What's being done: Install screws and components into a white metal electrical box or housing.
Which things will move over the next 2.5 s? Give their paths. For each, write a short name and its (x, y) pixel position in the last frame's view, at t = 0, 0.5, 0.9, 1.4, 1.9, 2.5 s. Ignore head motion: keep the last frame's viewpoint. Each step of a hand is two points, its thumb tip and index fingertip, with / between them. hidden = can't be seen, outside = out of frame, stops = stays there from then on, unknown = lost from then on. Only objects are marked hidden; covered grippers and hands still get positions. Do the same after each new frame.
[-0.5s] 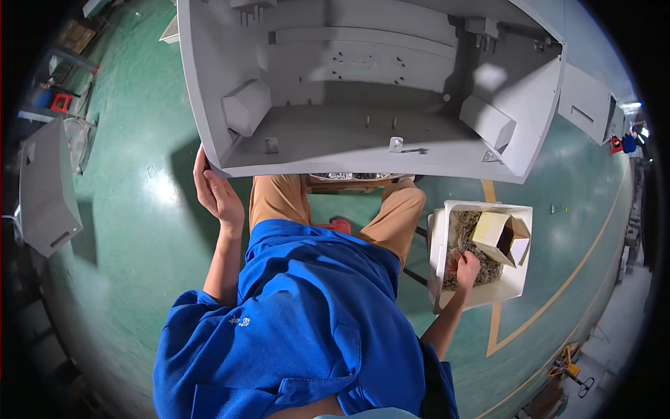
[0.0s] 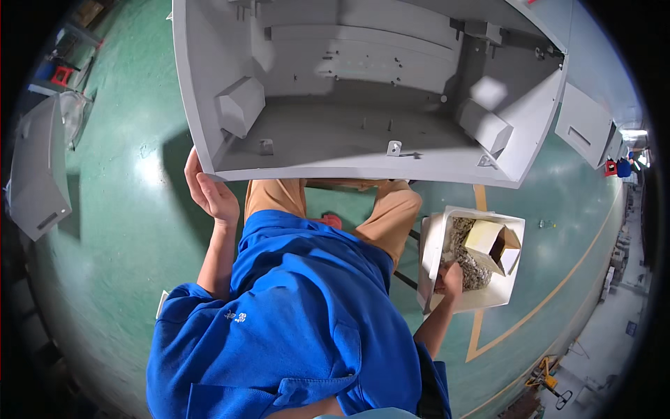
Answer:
handful of small metal fasteners: hidden hidden (455, 274) (472, 274) (464, 270) (456, 273)
left hand: (195, 176)/(194, 147) (113, 251)/(96, 213) (297, 243)/(296, 250) (321, 213)/(326, 218) (315, 190)/(318, 191) (284, 161)/(293, 162)
right hand: (439, 270)/(441, 270) (455, 248)/(458, 248) (452, 276)/(455, 273) (462, 273)/(466, 267) (461, 269)/(462, 267) (450, 274)/(453, 270)

